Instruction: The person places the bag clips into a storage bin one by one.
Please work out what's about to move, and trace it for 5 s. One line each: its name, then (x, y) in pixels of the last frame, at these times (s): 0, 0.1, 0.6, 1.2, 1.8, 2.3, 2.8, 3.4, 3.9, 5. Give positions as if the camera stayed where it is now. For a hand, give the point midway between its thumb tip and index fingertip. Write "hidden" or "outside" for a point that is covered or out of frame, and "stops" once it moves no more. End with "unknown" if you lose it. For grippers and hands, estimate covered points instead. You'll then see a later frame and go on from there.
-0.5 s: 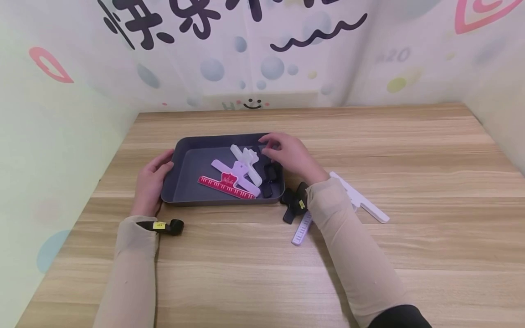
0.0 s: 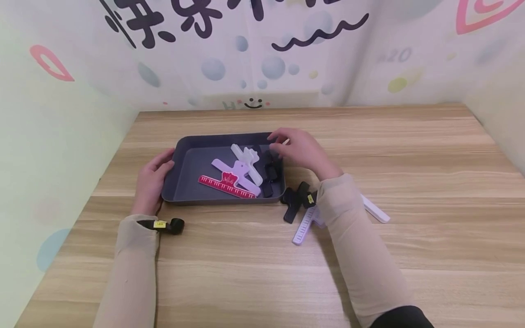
black bag clip: (294, 201) (294, 201) (294, 201) (294, 201) (294, 201) (291, 205) (292, 204) (294, 191) (303, 175) (289, 150)
right hand: (269, 144) (271, 146) (282, 153) (285, 170) (284, 185) (286, 195) (287, 197) (296, 183) (308, 168) (291, 140)

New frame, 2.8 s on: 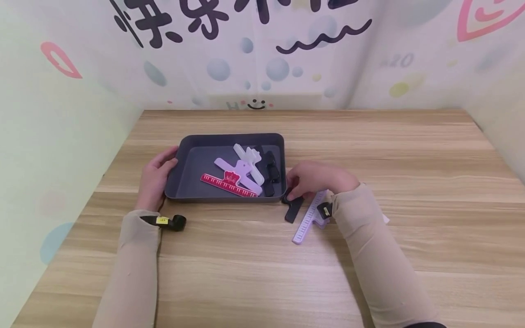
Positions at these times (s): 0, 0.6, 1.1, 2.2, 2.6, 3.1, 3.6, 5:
black bag clip: (294, 203) (296, 191) (305, 175) (292, 150) (280, 156) (268, 159) (257, 164) (234, 173)
right hand: (289, 196) (298, 183) (310, 169) (294, 141) (280, 145) (271, 149) (259, 158) (237, 171)

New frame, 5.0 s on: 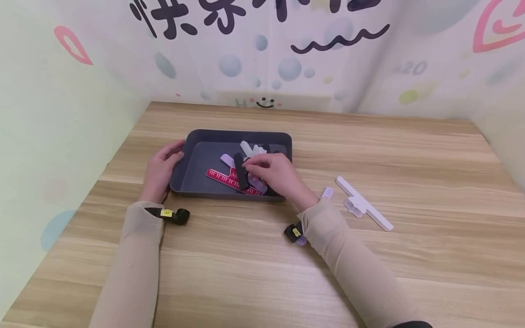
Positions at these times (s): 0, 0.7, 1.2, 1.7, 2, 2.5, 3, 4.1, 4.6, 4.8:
black bag clip: (242, 170) (239, 174) (236, 174) (222, 183) (217, 186) stops
right hand: (245, 168) (243, 177) (241, 180) (240, 180) (241, 178) (245, 170) (260, 170) (300, 193) (330, 191) (339, 196)

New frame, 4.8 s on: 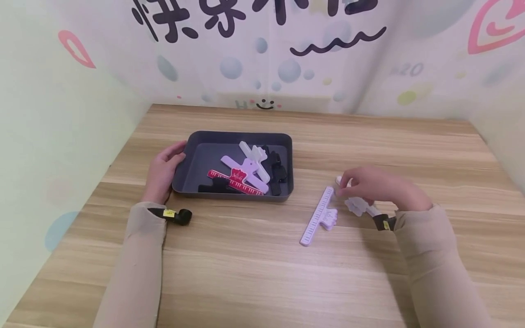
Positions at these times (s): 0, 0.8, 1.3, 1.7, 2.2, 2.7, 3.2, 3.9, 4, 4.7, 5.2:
red and white piano-pattern clip: (366, 206) (364, 202) (361, 200) (358, 198) (354, 196) (349, 193) (338, 182) (323, 163) (319, 162) (288, 160) (270, 159)
lilac piano-pattern clip: (317, 216) (317, 216) (317, 216) (317, 216) (317, 216) (317, 216) (317, 216) (317, 216) (317, 216) (309, 212) (302, 208)
right hand: (338, 195) (345, 202) (342, 201) (340, 197) (340, 192) (346, 183) (341, 172) (328, 156) (325, 155) (295, 150) (277, 149)

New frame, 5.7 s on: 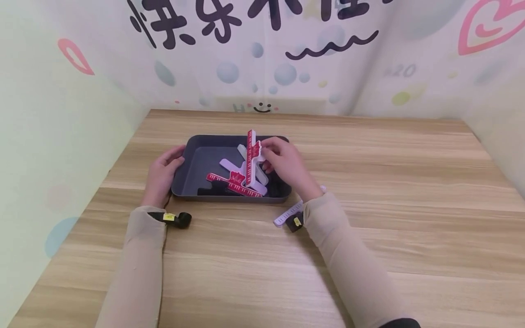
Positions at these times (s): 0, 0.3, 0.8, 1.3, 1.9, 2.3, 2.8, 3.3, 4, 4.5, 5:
red and white piano-pattern clip: (252, 158) (248, 159) (246, 163) (244, 166) (243, 170) (240, 165) (235, 159) (229, 158) stops
right hand: (260, 149) (255, 151) (252, 156) (249, 163) (245, 165) (245, 165) (243, 169) (241, 172) (257, 156) (261, 161) (282, 177)

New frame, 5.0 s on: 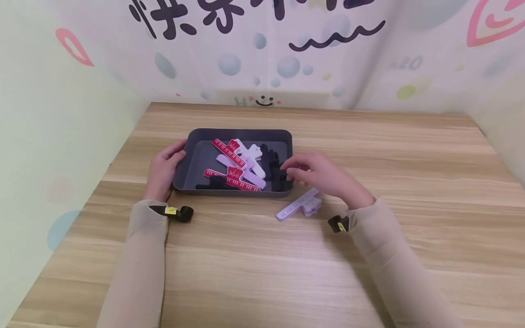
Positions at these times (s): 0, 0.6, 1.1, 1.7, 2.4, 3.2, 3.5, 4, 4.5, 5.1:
lilac piano-pattern clip: (302, 201) (302, 201) (302, 201) (302, 202) (304, 199) (301, 189) (301, 191) (298, 192) (305, 185) (309, 173)
right hand: (284, 172) (298, 198) (306, 204) (305, 208) (305, 196) (300, 185) (298, 186) (297, 182) (304, 175) (310, 164)

